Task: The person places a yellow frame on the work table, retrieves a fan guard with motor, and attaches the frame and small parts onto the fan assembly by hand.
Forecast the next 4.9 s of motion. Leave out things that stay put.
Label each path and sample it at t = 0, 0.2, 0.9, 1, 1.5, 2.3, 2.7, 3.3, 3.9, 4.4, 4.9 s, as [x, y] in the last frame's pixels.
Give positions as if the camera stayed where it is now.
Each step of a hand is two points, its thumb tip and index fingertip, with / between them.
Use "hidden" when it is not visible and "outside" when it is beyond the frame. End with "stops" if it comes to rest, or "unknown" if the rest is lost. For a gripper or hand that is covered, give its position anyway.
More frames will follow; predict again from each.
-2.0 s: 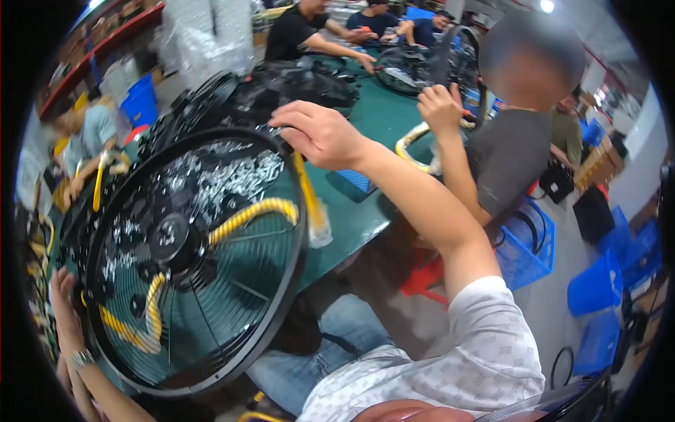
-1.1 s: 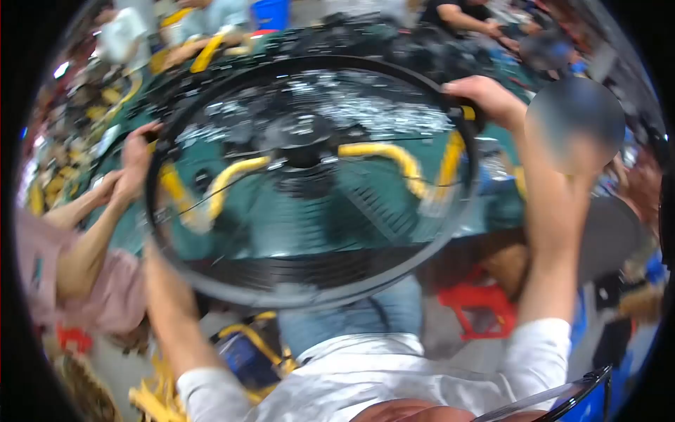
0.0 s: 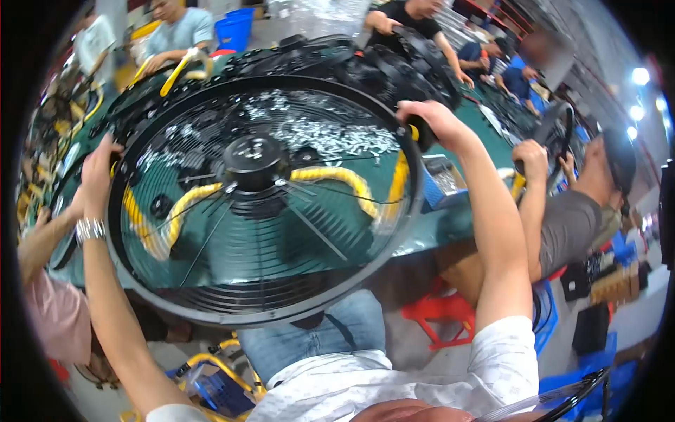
black fan guard with motor and yellow frame: [259, 190] [259, 180] [269, 182] [264, 182] [267, 179] [254, 190] [260, 186] stops
left hand: [115, 154]/[113, 142] [103, 161]/[105, 145] [99, 156]/[100, 134] [96, 126]/[106, 139] [94, 148]/[101, 135] [112, 126]/[122, 153] [108, 147]/[121, 144] [105, 151]/[118, 145] [103, 156]/[114, 144] [113, 150]/[118, 148] [130, 131]/[123, 154]
right hand: [403, 108]/[398, 120] [403, 98]/[408, 107] [423, 102]/[427, 92] [417, 124]/[417, 113] [426, 107]/[427, 103] [412, 121]/[406, 114] [413, 94]/[411, 93] [418, 115]/[412, 108] [421, 112]/[411, 104] [423, 118]/[414, 107] [421, 122]/[416, 107]

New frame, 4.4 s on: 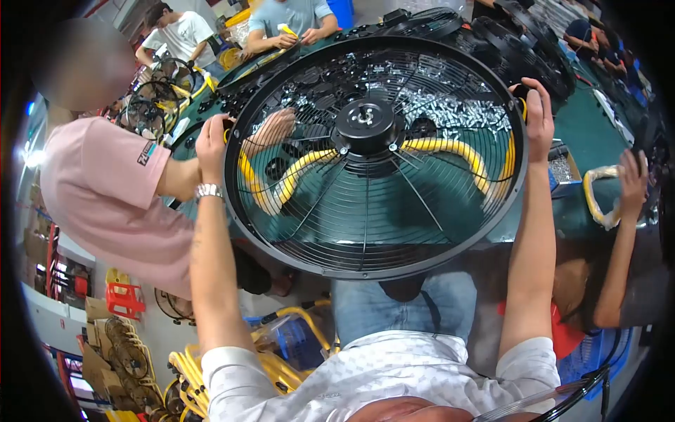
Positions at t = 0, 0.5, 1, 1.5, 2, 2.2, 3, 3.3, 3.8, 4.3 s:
left hand: [222, 120]/[227, 118] [238, 103]/[234, 123] [211, 116]/[217, 104] [207, 124]/[222, 116] [218, 120]/[225, 117] [207, 125]/[223, 118] [202, 103]/[220, 112] [211, 124]/[222, 115] [223, 116]/[225, 115] [229, 102]/[229, 120]

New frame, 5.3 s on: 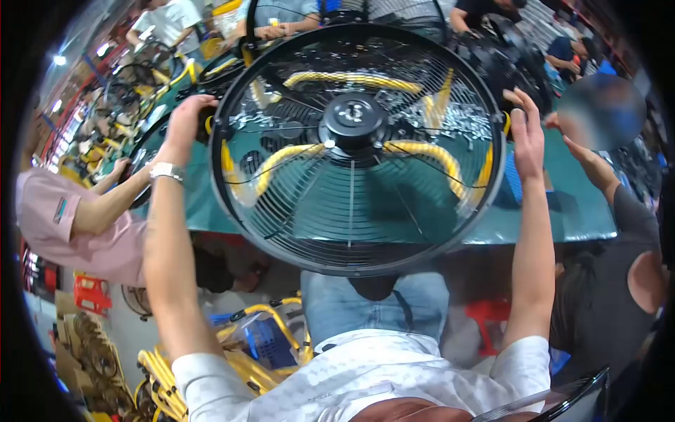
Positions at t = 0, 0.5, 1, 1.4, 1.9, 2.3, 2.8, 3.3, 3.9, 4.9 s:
right hand: [518, 110]/[514, 95] [511, 98]/[503, 91] [515, 108]/[506, 106] [513, 104]/[506, 99] [510, 106]/[506, 105] [523, 94]/[506, 92] [523, 109]/[507, 93] stops

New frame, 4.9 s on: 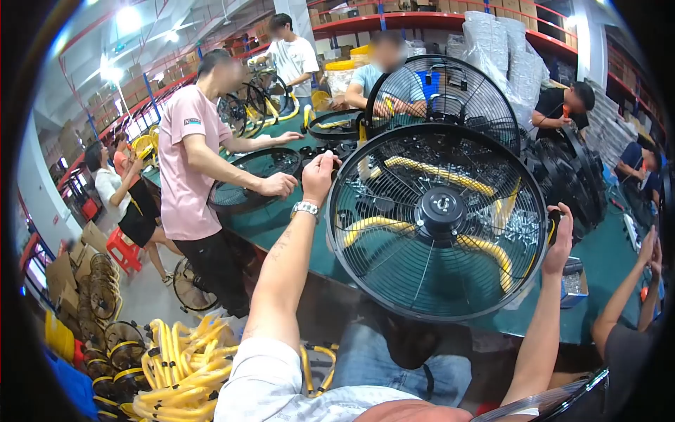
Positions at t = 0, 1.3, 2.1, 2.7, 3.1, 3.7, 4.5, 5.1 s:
black fan guard with motor and yellow frame: [439, 218] [435, 213] [446, 221] [449, 219] [453, 186] [455, 184] [450, 187] [441, 187]
left hand: [329, 152]/[337, 160] [327, 154]/[338, 160] [326, 154]/[333, 157] [382, 222]/[385, 213] [393, 224]/[397, 215] [339, 140]/[350, 156] [333, 149]/[336, 155] [324, 165]/[339, 179]
right hand: [566, 219]/[558, 205] [555, 205]/[550, 209] [561, 207]/[553, 198] [540, 259]/[521, 259] [538, 262]/[521, 259] [552, 212]/[553, 202] [553, 208]/[552, 200] [536, 247]/[524, 254]

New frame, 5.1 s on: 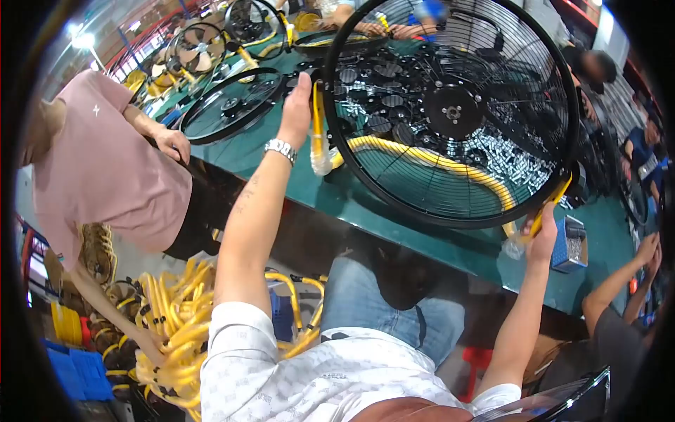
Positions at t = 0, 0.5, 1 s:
black fan guard with motor and yellow frame: [451, 111] [453, 73] [336, 8]
left hand: [304, 77]/[322, 94] [290, 145]/[288, 146] [295, 157]/[292, 157]
right hand: [552, 203]/[538, 208] [578, 224]/[562, 213] [426, 47]/[424, 57]

